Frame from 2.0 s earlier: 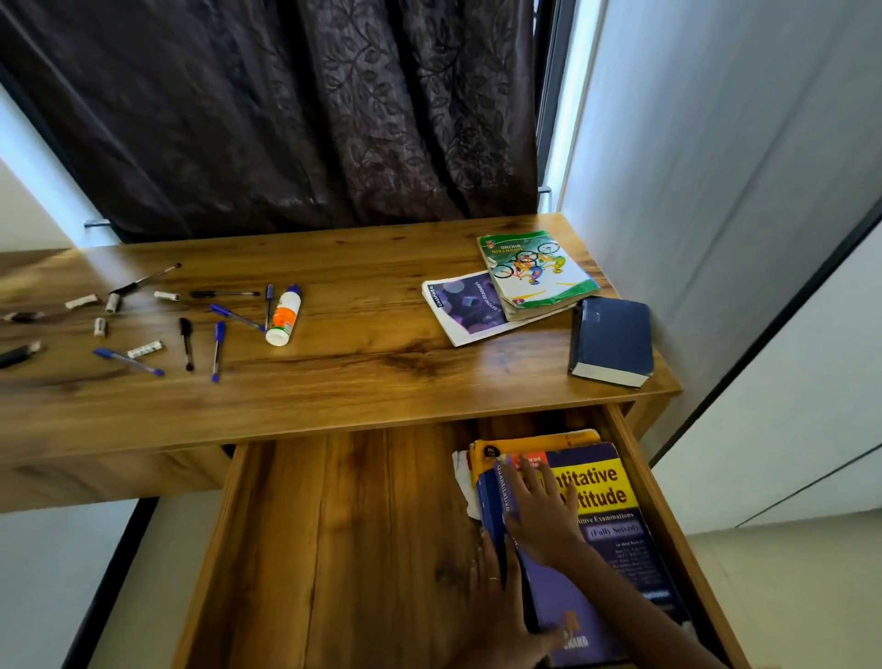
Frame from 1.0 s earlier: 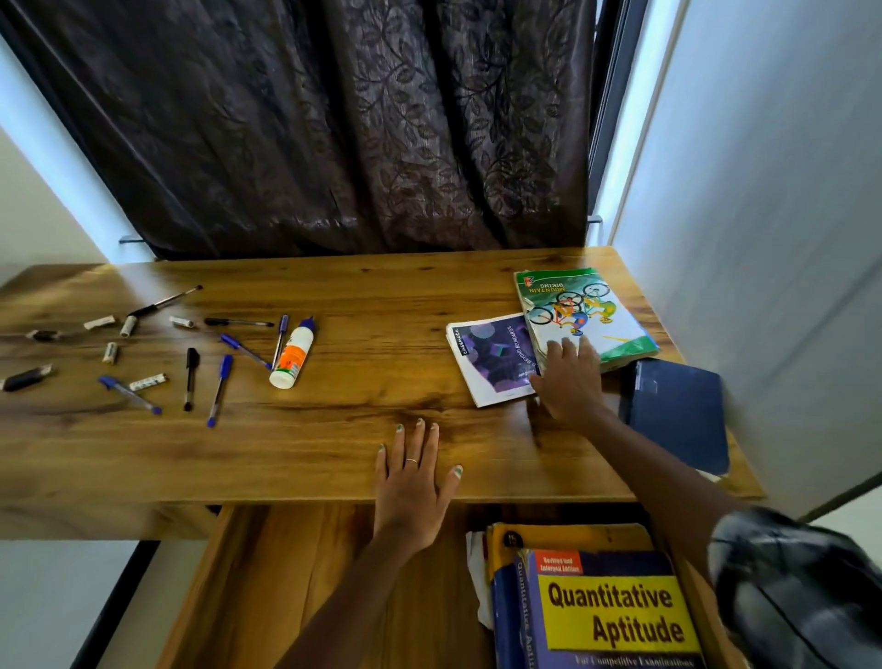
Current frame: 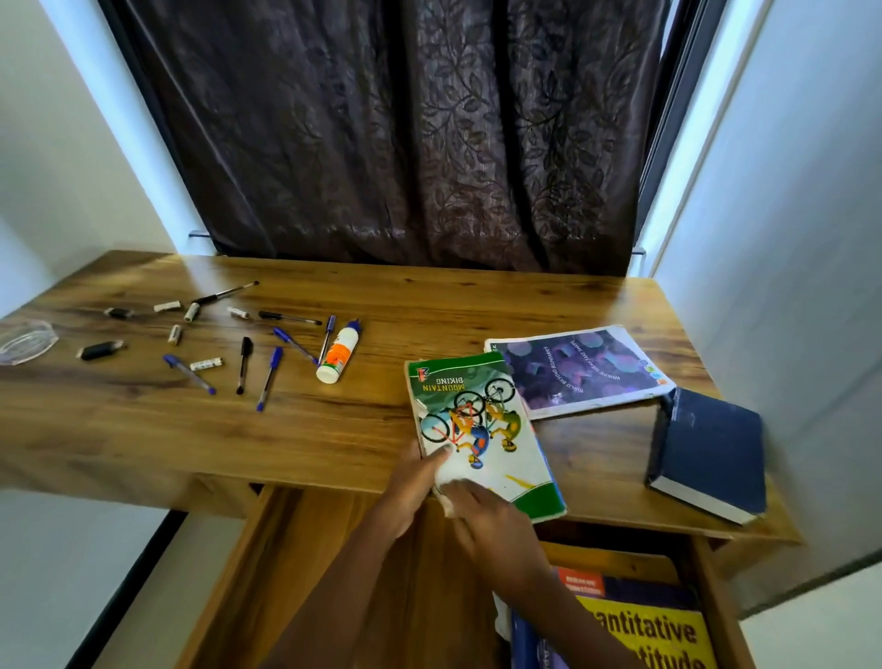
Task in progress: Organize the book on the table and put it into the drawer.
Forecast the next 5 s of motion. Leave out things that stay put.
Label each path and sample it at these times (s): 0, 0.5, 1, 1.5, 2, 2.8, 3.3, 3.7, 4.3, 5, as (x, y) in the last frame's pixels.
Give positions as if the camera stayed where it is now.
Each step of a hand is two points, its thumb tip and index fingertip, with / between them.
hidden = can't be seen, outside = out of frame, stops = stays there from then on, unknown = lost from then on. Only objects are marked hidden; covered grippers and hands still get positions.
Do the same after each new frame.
green mountain biking notebook: (481, 430) (413, 436) (413, 434) (353, 394) (360, 428) (359, 539) (376, 502) hidden hidden hidden
purple patterned notebook: (580, 370) (576, 368) (555, 356) (420, 446) (429, 517) (343, 647) outside outside outside outside
left hand: (451, 442)/(453, 437) (374, 448)/(371, 436) (376, 448)/(371, 435) (381, 440)/(387, 448) (392, 518)/(395, 508) (344, 599)/(325, 552) (335, 573)/(343, 568) (404, 655)/(382, 623) outside/(368, 621) outside
right hand: (449, 525)/(439, 502) (511, 413)/(531, 388) (534, 379)/(519, 351) (502, 554)/(465, 502) (492, 497)/(499, 485) (419, 583)/(431, 537) (450, 586)/(450, 566) outside/(492, 646) outside/(468, 654) (648, 483)/(731, 462)

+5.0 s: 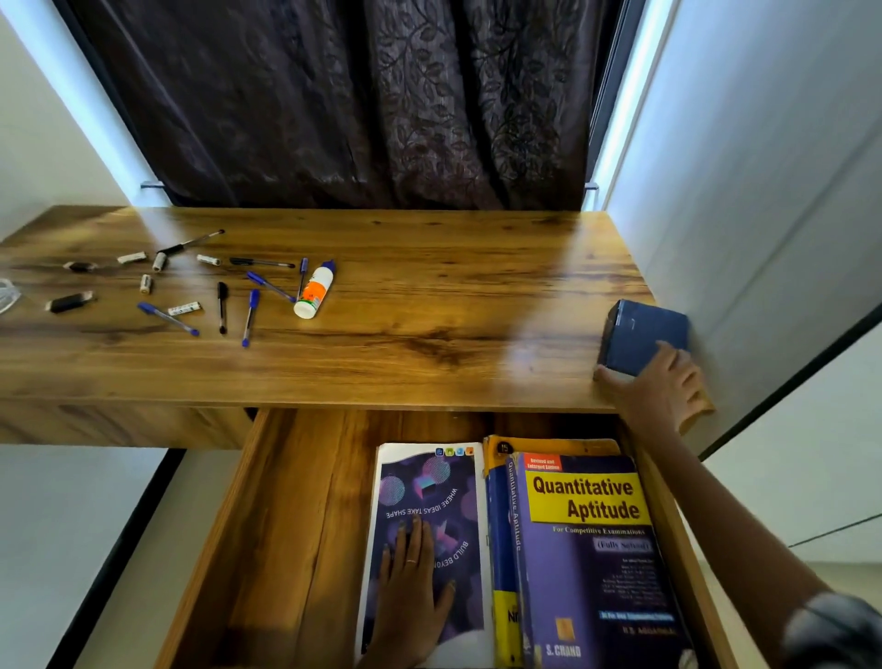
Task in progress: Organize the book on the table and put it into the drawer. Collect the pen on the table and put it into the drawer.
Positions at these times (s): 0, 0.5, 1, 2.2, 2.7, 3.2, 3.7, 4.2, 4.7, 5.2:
thick dark blue book: (644, 341) (632, 349) (512, 426) (452, 581) (459, 595) (461, 604) (465, 571) (465, 571) hidden hidden
left hand: (467, 634)/(430, 546) (453, 569)/(419, 510) (446, 555)/(429, 520) (444, 597)/(420, 551) (446, 601)/(427, 562) (411, 583)/(404, 562) (256, 616)/(238, 573) (54, 597)/(52, 544) outside (45, 364)/(42, 334)
right hand: (597, 372)/(662, 349) (588, 380)/(671, 358) (486, 486)/(556, 416) (436, 531)/(438, 504) (447, 537)/(445, 510) (426, 550)/(429, 520) (290, 600)/(283, 553) (67, 583)/(94, 522) outside (94, 352)/(114, 329)

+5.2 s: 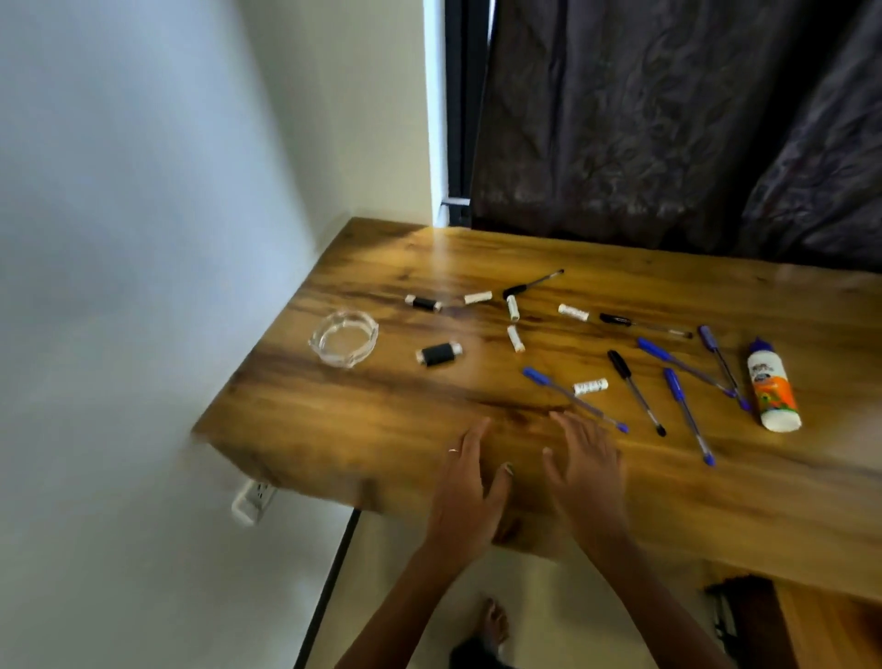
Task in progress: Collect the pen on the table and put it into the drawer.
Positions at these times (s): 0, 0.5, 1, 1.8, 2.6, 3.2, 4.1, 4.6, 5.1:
light blue capped pen: (575, 400) (554, 387) (533, 382) (531, 379) (531, 378) (540, 368) (532, 363) (542, 376) (545, 376)
black capped pen: (637, 392) (637, 392) (637, 392) (539, 366) (547, 385) (552, 378) (544, 371) (552, 385) hidden
blue capped pen: (689, 415) (689, 415) (689, 415) (689, 415) (638, 362) (559, 360) (548, 356) (560, 371) hidden
blue capped pen: (693, 372) (693, 372) (693, 372) (693, 372) (693, 372) (693, 372) (693, 372) (669, 359) (564, 374)
left hand: (511, 462)/(486, 413) (511, 370)/(510, 361) (542, 351)/(567, 348) (544, 339)/(573, 353) (552, 337)/(574, 349) (567, 336)/(583, 342) (552, 340)/(568, 346) (563, 346)/(583, 353) (568, 350)/(583, 349)
right hand: (545, 446)/(553, 413) (575, 410)/(574, 402) (562, 367)/(555, 365) (542, 359)/(539, 349) (634, 366)/(640, 347) (600, 430)/(617, 415) (542, 290)/(548, 292) (682, 368)/(684, 361) (603, 338)/(599, 329)

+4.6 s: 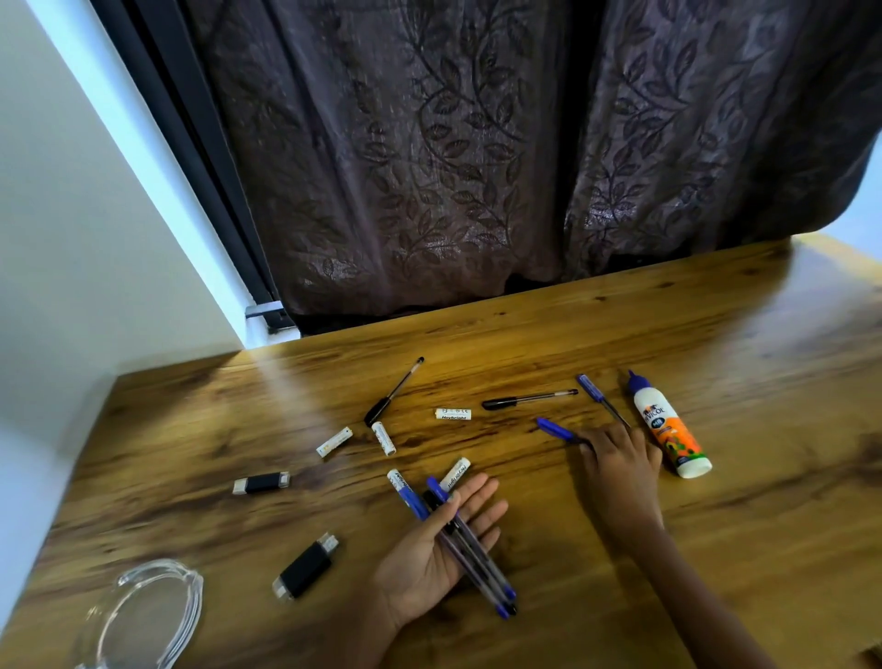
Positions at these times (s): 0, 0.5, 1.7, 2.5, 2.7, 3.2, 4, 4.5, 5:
blue capped pen: (568, 435) (476, 529) hidden hidden hidden hidden hidden hidden hidden
grey-blue capped pen: (606, 404) (606, 404) (487, 527) (489, 530) hidden hidden hidden hidden hidden
black capped pen: (529, 399) (529, 399) (529, 399) (501, 442) (468, 511) (476, 525) (471, 526) (471, 522) hidden
black capped pen: (394, 390) (394, 390) (394, 390) (394, 390) (394, 390) (394, 390) (401, 402) (495, 480) (521, 569)
bunch of blue and black pens: hidden hidden hidden hidden hidden hidden (465, 553) (460, 553) (501, 595)
left hand: (463, 501)/(485, 483) (469, 501)/(483, 479) (473, 504)/(490, 484) (479, 505)/(491, 485) (481, 515)/(493, 493) (472, 515)/(488, 494) (479, 525)/(489, 499) (471, 515)/(482, 497) (508, 556)/(514, 548)
right hand: (587, 447)/(583, 432) (501, 465)/(493, 454) (495, 455)/(482, 440) (510, 455)/(502, 443) (486, 497)/(478, 490) (506, 442)/(494, 434) (418, 397)/(400, 386) (477, 469)/(479, 462) (507, 539)/(501, 525)

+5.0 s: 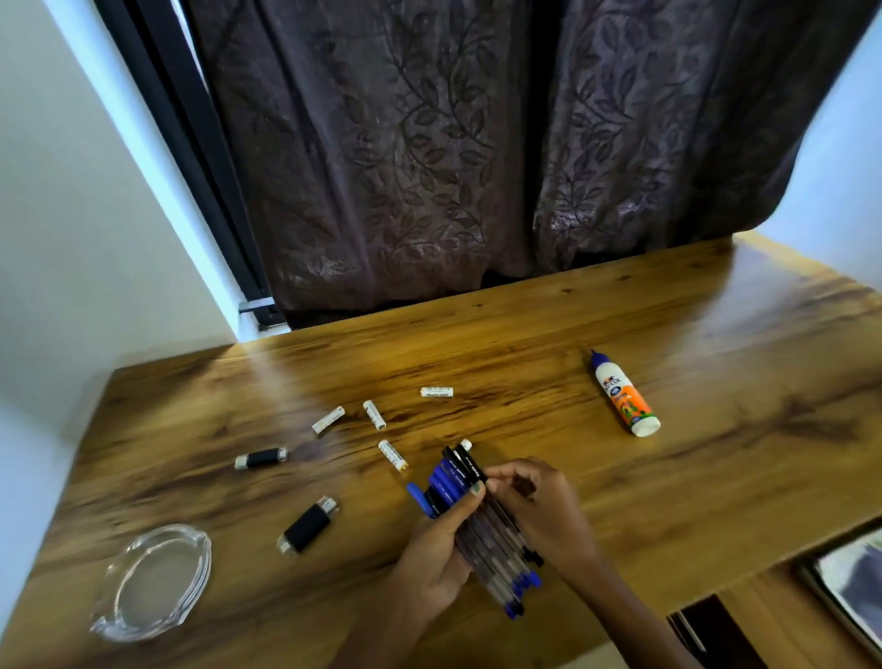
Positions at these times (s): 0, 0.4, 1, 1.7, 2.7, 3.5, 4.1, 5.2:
bunch of blue and black pens: (482, 531) (508, 561) outside outside outside outside outside outside
left hand: (488, 496)/(494, 497) (519, 531)/(532, 508) outside outside outside outside outside outside
right hand: (486, 483)/(481, 472) (567, 530)/(552, 526) (794, 659)/(744, 643) outside outside outside outside outside

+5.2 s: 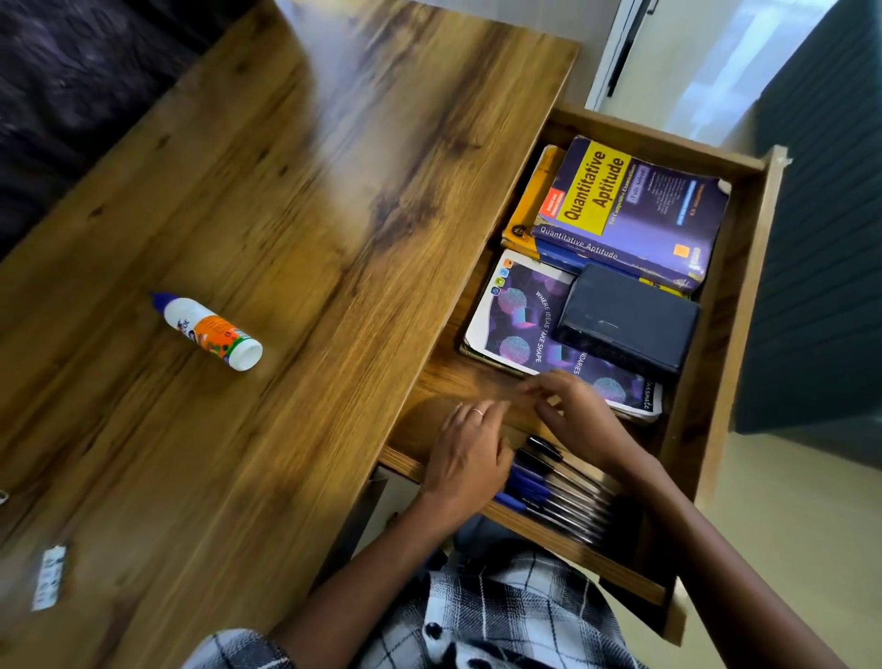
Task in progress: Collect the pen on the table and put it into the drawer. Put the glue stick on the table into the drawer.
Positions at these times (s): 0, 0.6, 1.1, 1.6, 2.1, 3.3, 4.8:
white and orange glue bottle: (208, 331) (208, 331) (195, 330) (362, 336) (570, 410) (585, 411) (585, 411)
wooden drawer: (586, 359) (586, 359) (586, 359) (586, 359) (586, 359) (586, 359) (524, 321)
left hand: (507, 430)/(508, 393) (274, 403)/(218, 368) (244, 413)/(195, 387) (298, 391)/(256, 360) (463, 389)/(441, 336) (571, 473)/(575, 424) (500, 454)/(432, 376)
right hand: (537, 401)/(517, 390) (304, 366)/(287, 337) (208, 349)/(209, 298) (373, 359)/(383, 313) (577, 433)/(587, 395) (623, 422)/(655, 386) (497, 348)/(573, 316)

